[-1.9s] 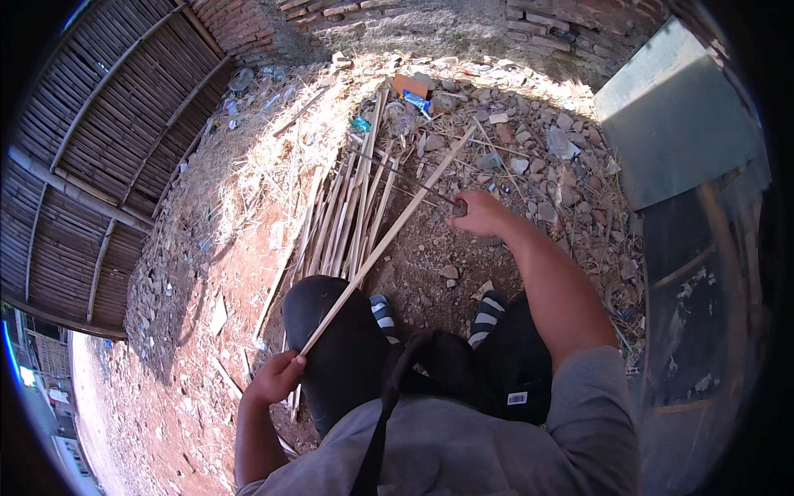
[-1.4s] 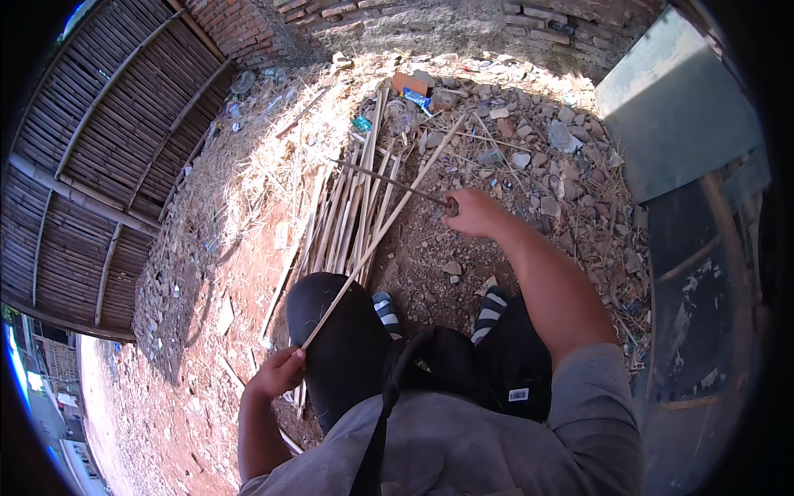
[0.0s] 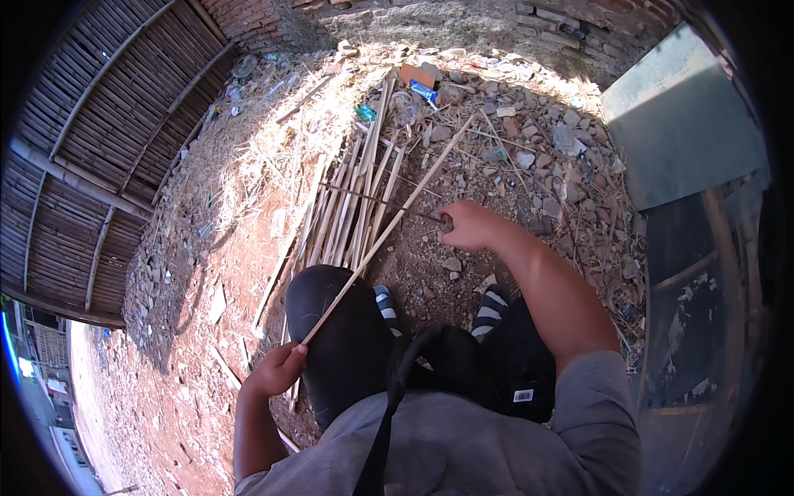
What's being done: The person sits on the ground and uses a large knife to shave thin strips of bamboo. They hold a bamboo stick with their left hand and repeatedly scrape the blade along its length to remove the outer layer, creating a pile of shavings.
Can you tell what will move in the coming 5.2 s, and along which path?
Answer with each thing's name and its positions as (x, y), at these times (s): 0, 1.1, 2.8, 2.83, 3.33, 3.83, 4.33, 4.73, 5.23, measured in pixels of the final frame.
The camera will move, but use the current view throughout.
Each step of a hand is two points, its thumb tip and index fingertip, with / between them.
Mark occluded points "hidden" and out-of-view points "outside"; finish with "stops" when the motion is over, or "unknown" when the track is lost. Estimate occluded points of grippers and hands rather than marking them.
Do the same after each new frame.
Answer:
long thin bamboo strip: (388, 229) (389, 231) (388, 232) (388, 231) (393, 230) (384, 244) (374, 251) (378, 254) (382, 258)
large knife: (390, 205) (405, 184) (378, 206) (369, 224) (366, 271) (373, 251) (406, 194) (417, 182) (456, 161)
left hand: (304, 348)/(303, 368) (307, 350)/(302, 366) (308, 352)/(301, 367) (308, 352)/(301, 367) (307, 353)/(301, 368) (297, 367)/(296, 385) (287, 377)/(285, 393) stops
right hand: (445, 241)/(442, 222) (452, 224)/(449, 214) (442, 237)/(435, 221) (441, 240)/(435, 223) (435, 256)/(434, 246) (441, 248)/(439, 231) (458, 226)/(457, 207) (468, 221)/(468, 205) (482, 206)/(484, 188)

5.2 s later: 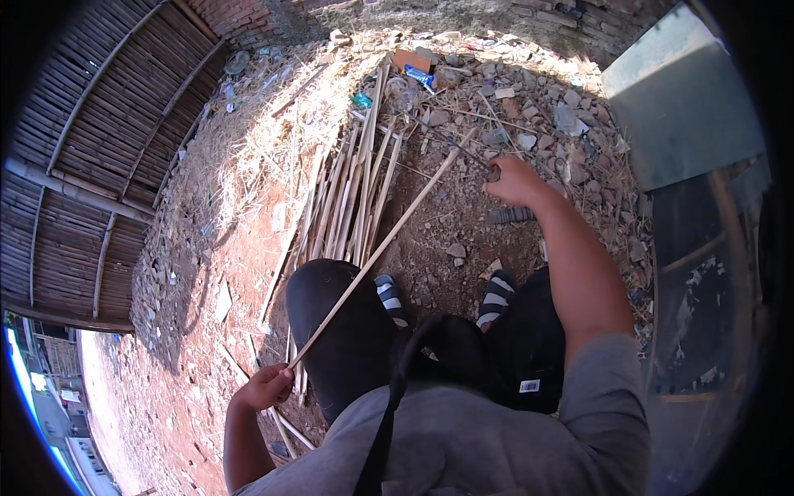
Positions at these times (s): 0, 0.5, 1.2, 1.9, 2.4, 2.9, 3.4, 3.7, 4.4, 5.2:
long thin bamboo strip: (382, 248) (385, 248) (378, 243) (376, 244) (375, 238) (376, 242) (378, 219) (385, 226) (393, 216) (392, 216)
large knife: (454, 145) (449, 145) (385, 206) (392, 187) (395, 172) (375, 220) (368, 240) (379, 214) (403, 184) (397, 190)
left hand: (290, 371)/(286, 386) (291, 372)/(287, 384) (286, 372)/(287, 389) (290, 372)/(287, 388) (291, 373)/(289, 388) (295, 374)/(293, 388) (298, 356)/(298, 371) (299, 350)/(298, 367) (306, 339)/(303, 350) (306, 336)/(306, 349)
right hand: (482, 190)/(484, 171) (472, 191)/(471, 173) (449, 227)/(450, 212) (450, 224)/(450, 205) (446, 219)/(451, 200) (441, 231)/(444, 217) (436, 236)/(434, 216) (445, 234)/(445, 218) (450, 224)/(453, 206) (451, 220)/(457, 203)

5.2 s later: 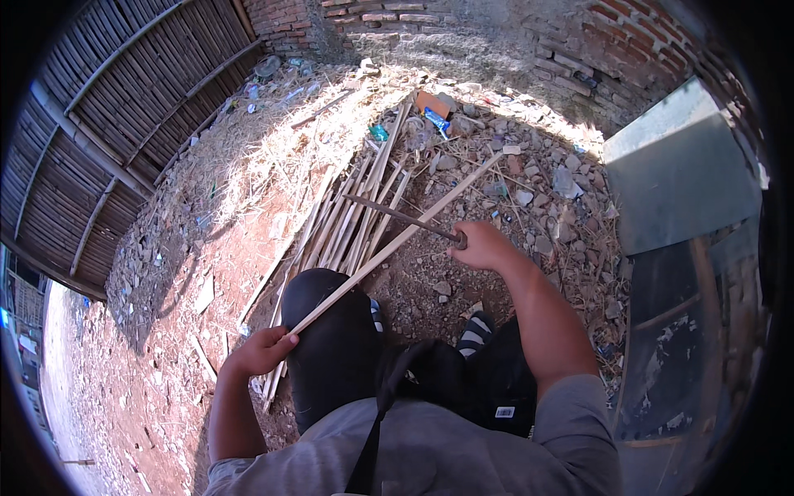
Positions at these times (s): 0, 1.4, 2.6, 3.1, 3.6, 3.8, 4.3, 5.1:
large knife: (406, 219) (377, 253) (392, 231) (374, 260) (416, 208) (410, 205) (385, 248) (451, 198)
right hand: (449, 255)/(457, 242) (436, 277)/(436, 253) (445, 269)/(446, 247) (439, 273)/(439, 255) (451, 260)/(459, 240) (445, 260)/(452, 236) (441, 277)/(442, 254) (467, 247)/(473, 230)

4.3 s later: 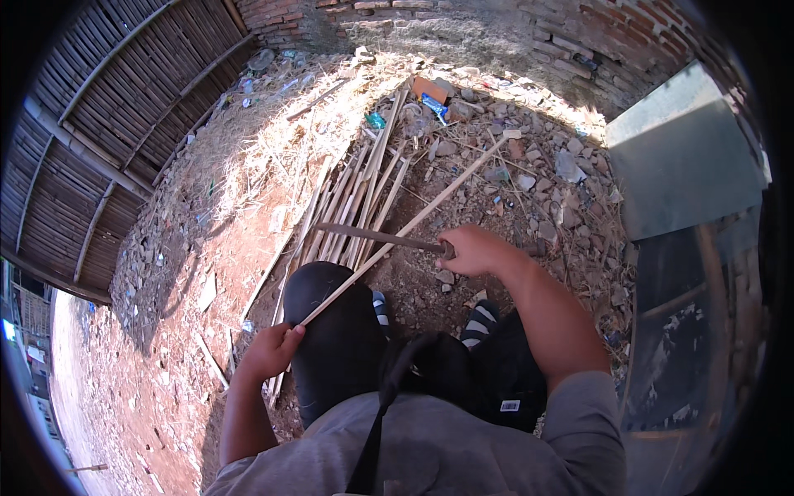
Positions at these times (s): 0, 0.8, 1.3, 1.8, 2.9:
large knife: (387, 238) (454, 185) (450, 198) (411, 219) (436, 173)
right hand: (445, 267)/(446, 243) (471, 235)/(477, 217) (469, 242)/(474, 219) (457, 259)/(460, 239) (474, 235)/(475, 217)

